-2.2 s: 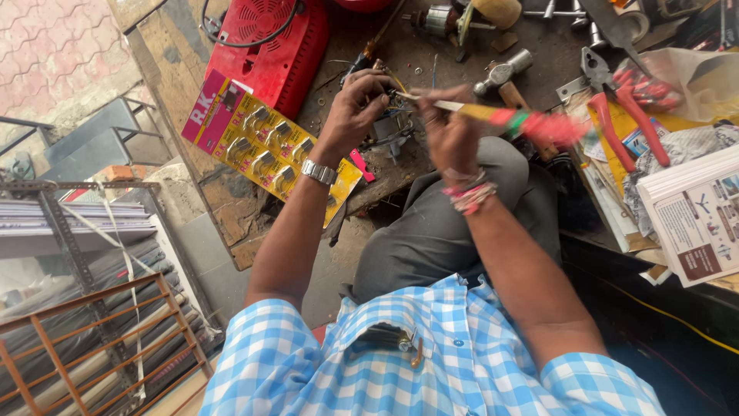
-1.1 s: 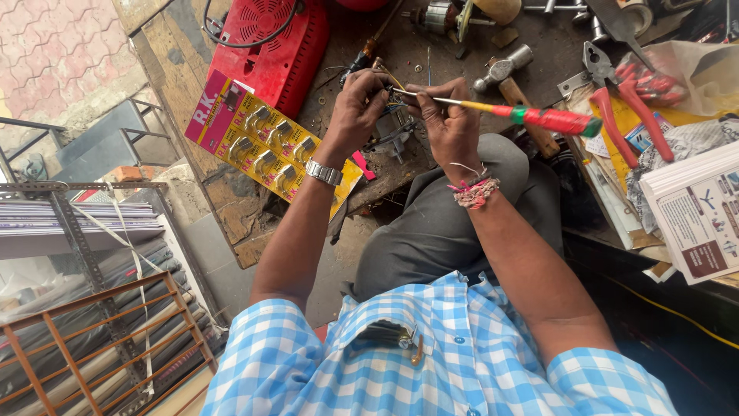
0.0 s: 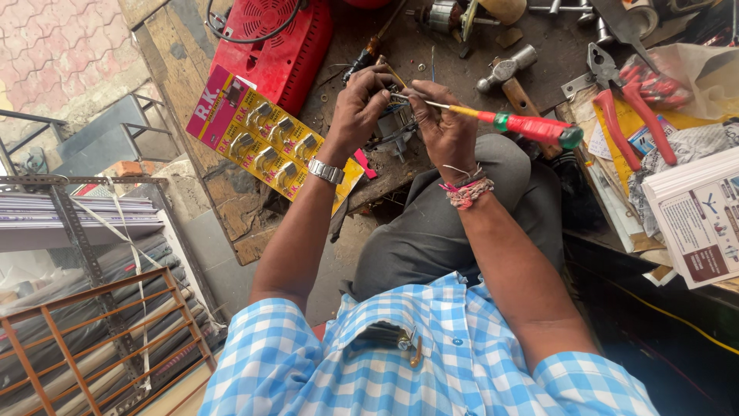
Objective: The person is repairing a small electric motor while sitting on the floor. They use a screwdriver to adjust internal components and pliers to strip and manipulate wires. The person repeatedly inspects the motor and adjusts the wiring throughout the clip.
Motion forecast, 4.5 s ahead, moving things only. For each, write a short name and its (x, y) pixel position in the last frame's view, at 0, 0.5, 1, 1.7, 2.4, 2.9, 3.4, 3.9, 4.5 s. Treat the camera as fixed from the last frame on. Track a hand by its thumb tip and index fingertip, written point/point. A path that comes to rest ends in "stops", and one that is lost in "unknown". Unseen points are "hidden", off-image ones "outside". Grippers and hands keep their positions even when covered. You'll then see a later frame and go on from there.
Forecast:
screwdriver with red and green handle: (487, 117) (555, 85) (569, 13) (529, 18) stops
right hand: (414, 100)/(415, 84) (472, 80)/(477, 66) (569, 55)/(580, 25) (409, 96)/(408, 84) (401, 98)/(401, 84) (409, 92)/(405, 81) stops

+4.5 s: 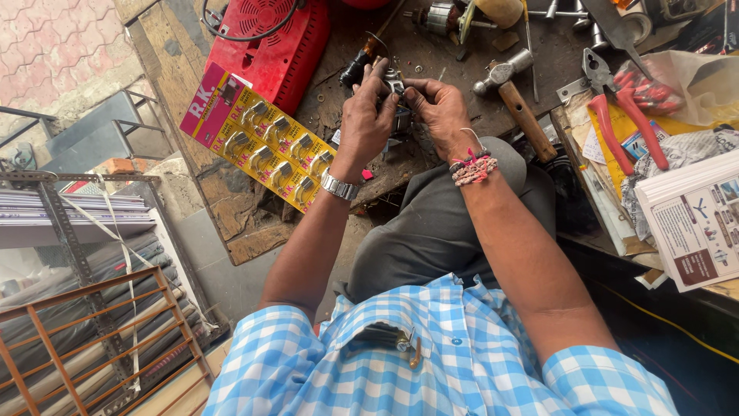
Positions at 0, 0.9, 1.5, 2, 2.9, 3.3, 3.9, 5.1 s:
left hand: (394, 95)/(388, 91) (395, 96)/(392, 85) (396, 95)/(392, 96) (397, 94)/(391, 91) (396, 97)/(396, 78) (397, 92)/(400, 68) (397, 89)/(397, 66) (394, 83)/(385, 81)

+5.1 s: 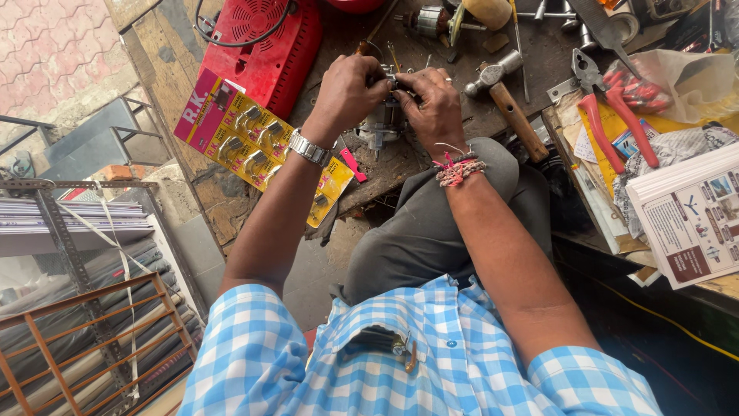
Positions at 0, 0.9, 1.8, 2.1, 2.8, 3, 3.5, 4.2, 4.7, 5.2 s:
small electric motor with wires: (380, 117) (384, 117) (378, 114) (378, 114) (373, 83) (366, 82) (359, 81) (360, 79) (398, 86) (403, 89)
left hand: (386, 84)/(376, 82) (391, 86)/(386, 83) (324, 119)/(319, 109) (369, 135)/(327, 97) (379, 99)/(353, 24) (366, 82)/(360, 26) (361, 78)/(359, 31) (361, 77)/(359, 37) (392, 108)/(389, 58) (427, 89)/(411, 54)
right hand: (397, 93)/(399, 75) (400, 87)/(401, 74) (427, 74)/(431, 61) (428, 73)/(430, 62) (420, 73)/(420, 63) (415, 77)/(415, 68) (412, 76)/(411, 68) (412, 76)/(412, 67) (419, 70)/(419, 62) (464, 53)/(469, 39)

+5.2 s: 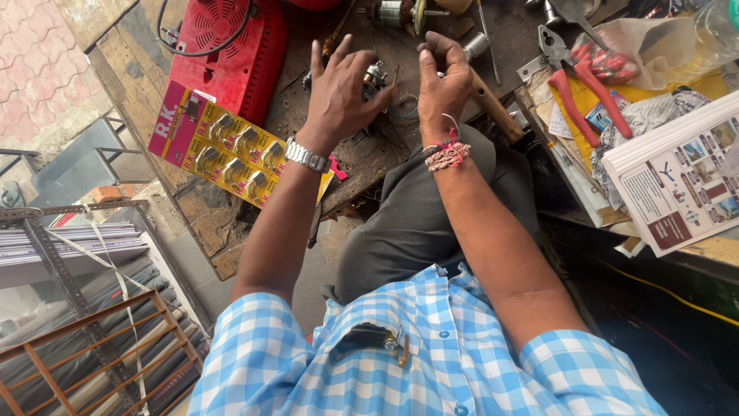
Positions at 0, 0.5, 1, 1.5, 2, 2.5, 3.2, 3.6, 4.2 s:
screwdriver with red and green handle: (482, 14) (483, 9) (506, 38) (589, 37) (476, 139) (468, 137) (481, 113) (459, 76) (494, 98)
small electric motor with wires: (369, 92) (365, 99) (363, 104) (362, 111) stops
left hand: (393, 91)/(372, 57) (371, 70)/(372, 61) (376, 78)/(373, 73) (376, 76)/(377, 65) (379, 77)/(378, 71) (378, 77)/(377, 71) (378, 78)/(380, 72) (380, 84)/(376, 78) (371, 75)/(373, 67)
right hand: (425, 50)/(429, 36) (479, 18)/(507, 12) (504, 14)/(495, 14) (513, 57)/(525, 59) (432, 121)/(424, 97) (420, 118)/(416, 98) (422, 108)/(420, 99) (412, 103)/(414, 103) (430, 91)/(426, 84)

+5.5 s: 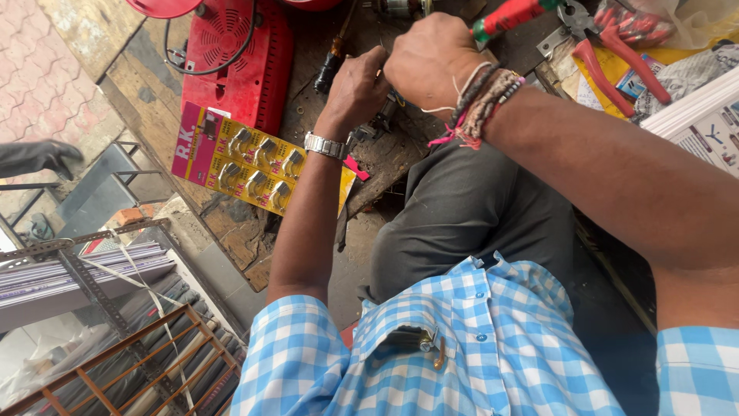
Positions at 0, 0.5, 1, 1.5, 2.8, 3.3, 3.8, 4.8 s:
screwdriver with red and green handle: (471, 37) (443, 19) outside hidden hidden hidden hidden hidden
right hand: (418, 80)/(419, 75) (402, 68)/(406, 65) (526, 4)/(532, 9) unknown

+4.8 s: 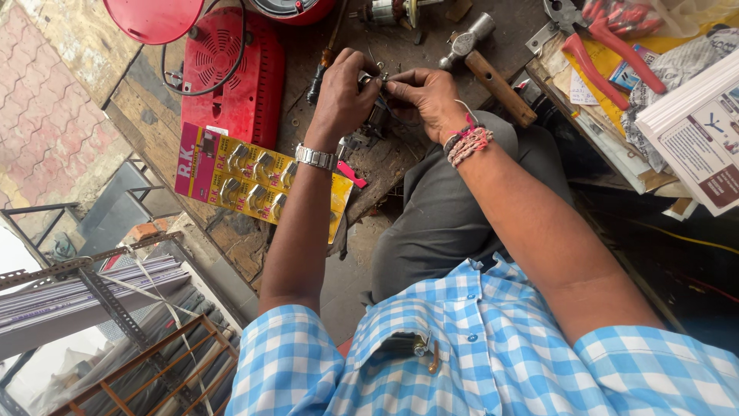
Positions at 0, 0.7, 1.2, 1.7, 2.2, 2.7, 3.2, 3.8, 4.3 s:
small electric motor with wires: (374, 112) (370, 115) (372, 111) (375, 110) (374, 111) (370, 109) (365, 104) stops
red-handled pliers: (595, 38) (595, 38) (595, 38) (595, 38) (595, 38) (595, 38) (595, 38) (580, 36) (444, 72)
left hand: (378, 81)/(373, 74) (376, 80)/(371, 74) (377, 78)/(374, 69) (376, 77)/(375, 70) (374, 76)/(372, 71) (364, 64)/(369, 65) (350, 57)/(356, 62) stops
right hand: (390, 84)/(389, 82) (389, 83)/(388, 82) (390, 88)/(390, 74) (387, 86)/(389, 75) (387, 86)/(389, 76) (388, 85)/(391, 73) (480, 69)/(491, 44) (599, 90)/(609, 75) (447, 97)/(439, 85)

